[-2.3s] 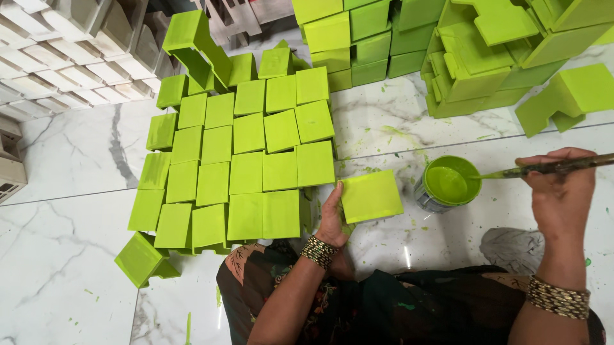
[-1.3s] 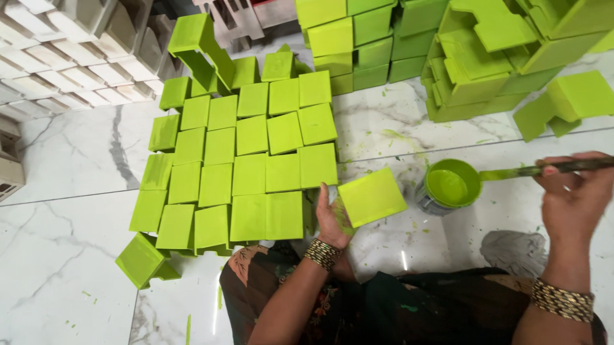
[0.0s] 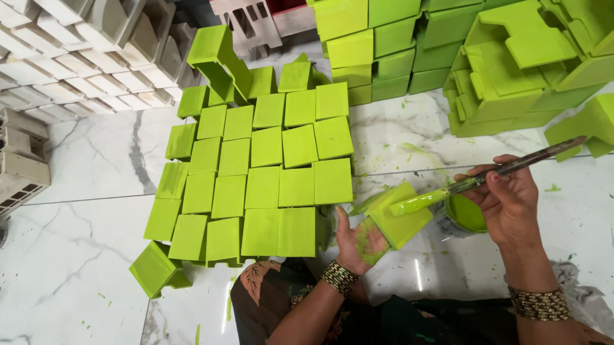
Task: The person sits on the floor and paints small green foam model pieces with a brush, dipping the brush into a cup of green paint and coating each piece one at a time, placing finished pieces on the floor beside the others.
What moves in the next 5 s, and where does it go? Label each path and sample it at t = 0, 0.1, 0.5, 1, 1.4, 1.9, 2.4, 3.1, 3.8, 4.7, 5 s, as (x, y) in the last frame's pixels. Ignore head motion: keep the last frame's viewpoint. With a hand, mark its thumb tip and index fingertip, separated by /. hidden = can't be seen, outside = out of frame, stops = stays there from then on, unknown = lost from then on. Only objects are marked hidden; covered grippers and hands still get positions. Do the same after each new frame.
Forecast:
long-handled paintbrush: (489, 173) (494, 173) (496, 173) (485, 176) (483, 177) (514, 176) (501, 176) (492, 182) (499, 180) (504, 184) (500, 182)
right hand: (492, 176)/(497, 166) (495, 176)/(502, 166) (489, 179)/(497, 170) (483, 181)/(489, 166) (476, 182)/(484, 164) (527, 172)/(539, 165) (483, 182)/(495, 169) (477, 188)/(486, 174) (488, 185)/(499, 176) (497, 185)/(507, 180) (482, 188)/(495, 179)

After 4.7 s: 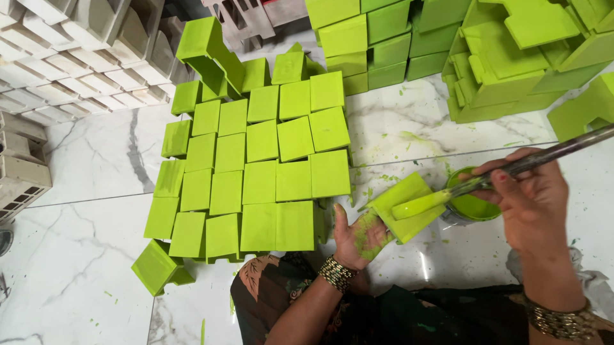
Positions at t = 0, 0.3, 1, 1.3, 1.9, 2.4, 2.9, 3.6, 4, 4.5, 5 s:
green U-shaped model piece: (407, 208) (405, 206) (404, 204) (405, 203) (402, 202) (396, 198) (395, 203) (396, 192) (405, 186) (392, 192) (404, 208)
long-handled paintbrush: (505, 172) (500, 170) (499, 171) (518, 167) (504, 174) (525, 176) (542, 167) (552, 163) (558, 188) (570, 210) (553, 250)
left hand: (333, 203)/(396, 195) (332, 204)/(394, 195) (331, 202)/(392, 195) (329, 203)/(390, 196) (325, 202)/(387, 194) (320, 200)/(382, 192) (313, 200)/(373, 191) (321, 198)/(385, 182) (336, 211)/(398, 179) (392, 241)/(401, 198) (310, 223)/(375, 201)
right hand: (497, 172)/(507, 166) (481, 176)/(495, 166) (483, 179)/(491, 166) (523, 161)/(537, 161) (481, 185)/(491, 170) (536, 167)/(547, 169) (535, 165)/(553, 164) (581, 158)/(600, 158) (604, 195)/outside outside (603, 273)/outside

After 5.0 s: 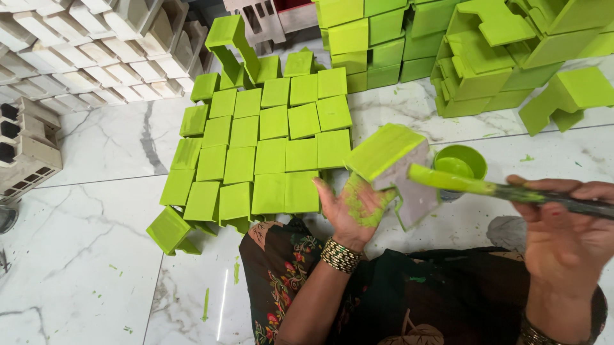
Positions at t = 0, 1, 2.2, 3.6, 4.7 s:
green U-shaped model piece: (397, 171) (399, 184) (400, 189) (395, 182) (394, 179)
long-handled paintbrush: (514, 193) (522, 188) (492, 189) (519, 152) (547, 158)
right hand: (551, 205)/(569, 204) (538, 199)/(562, 203) (510, 197)/(547, 192) (496, 153)/(511, 143) (529, 159)/(554, 149)

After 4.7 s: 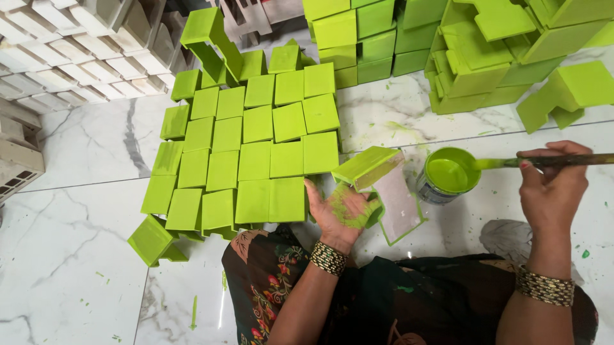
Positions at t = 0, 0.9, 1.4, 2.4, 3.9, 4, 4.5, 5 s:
green U-shaped model piece: (384, 186) (396, 191) (396, 190) (424, 117) (430, 156) (429, 157) (427, 164) (422, 165)
long-handled paintbrush: (545, 161) (495, 177) (498, 180) (580, 175) (556, 167) (564, 162) (541, 173) (550, 165)
left hand: (303, 179)/(360, 162) (312, 179)/(369, 170) (312, 179)/(369, 168) (423, 154)/(410, 116) (336, 150)/(397, 148) (333, 152)/(393, 152) (334, 151)/(394, 149) (330, 147)/(394, 149)
right hand: (526, 162)/(553, 152) (483, 178)/(508, 171) (501, 178)/(528, 174) (572, 170)/(610, 182) (552, 166)/(586, 169) (566, 164)/(603, 171) (537, 173)/(565, 171) (565, 168)/(593, 169)

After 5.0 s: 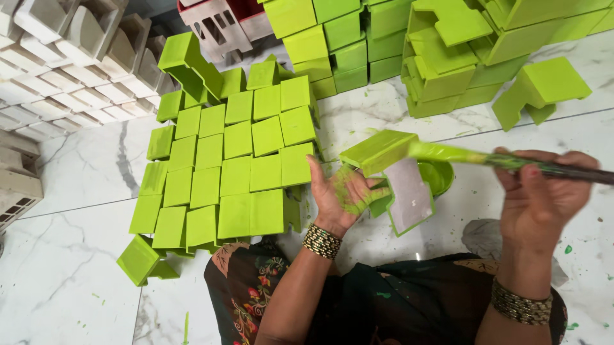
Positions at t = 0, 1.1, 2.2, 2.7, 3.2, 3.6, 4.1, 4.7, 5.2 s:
green U-shaped model piece: (394, 171) (389, 174) (386, 175) (383, 178) (362, 159) (355, 153) (346, 146) (341, 143) (340, 140)
long-handled paintbrush: (512, 164) (507, 163) (494, 170) (501, 164) (483, 183) (483, 178) (483, 187) (470, 198) (466, 181)
left hand: (304, 159)/(367, 156) (298, 162)/(362, 157) (293, 164)/(358, 160) (293, 165)/(357, 156) (279, 170)/(334, 148) (276, 170)/(326, 148) (268, 170)/(317, 146) (270, 170)/(319, 142) (265, 165)/(313, 134)
right hand: (525, 166)/(553, 166) (504, 164)/(535, 167) (495, 172)/(522, 170) (518, 161)/(543, 165) (454, 178)/(485, 177) (477, 172)/(505, 176) (444, 181)/(474, 177) (429, 190)/(460, 183) (449, 176)/(477, 175)

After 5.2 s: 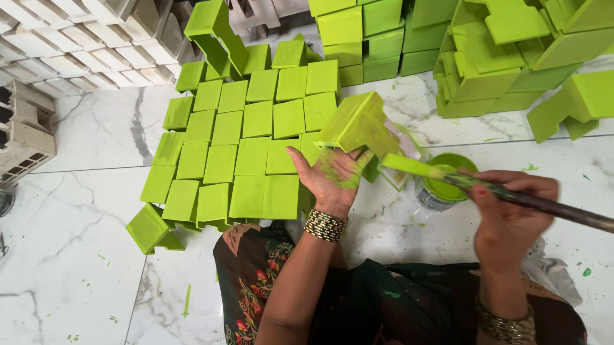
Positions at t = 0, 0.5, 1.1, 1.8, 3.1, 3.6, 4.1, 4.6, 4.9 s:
green U-shaped model piece: (366, 132) (356, 128) (371, 148) (376, 144) (391, 117) (382, 119) (377, 118) (375, 137) (357, 139)
long-handled paintbrush: (499, 192) (530, 183) (481, 171) (540, 173) (529, 186) (535, 184) (537, 188) (478, 170) (521, 174)
left hand: (286, 149)/(338, 122) (271, 146)/(326, 118) (291, 150)/(345, 133) (296, 144)/(346, 125) (319, 130)/(364, 106) (305, 131)/(342, 105) (298, 129)/(338, 104) (301, 136)/(344, 119) (292, 139)/(333, 122)
right hand: (481, 184)/(512, 186) (496, 178)/(522, 177) (465, 167)/(472, 161) (545, 170)/(565, 174) (502, 175)/(527, 176) (521, 176)/(543, 180) (510, 179)/(533, 181) (460, 166)/(467, 163) (494, 177)/(506, 172)

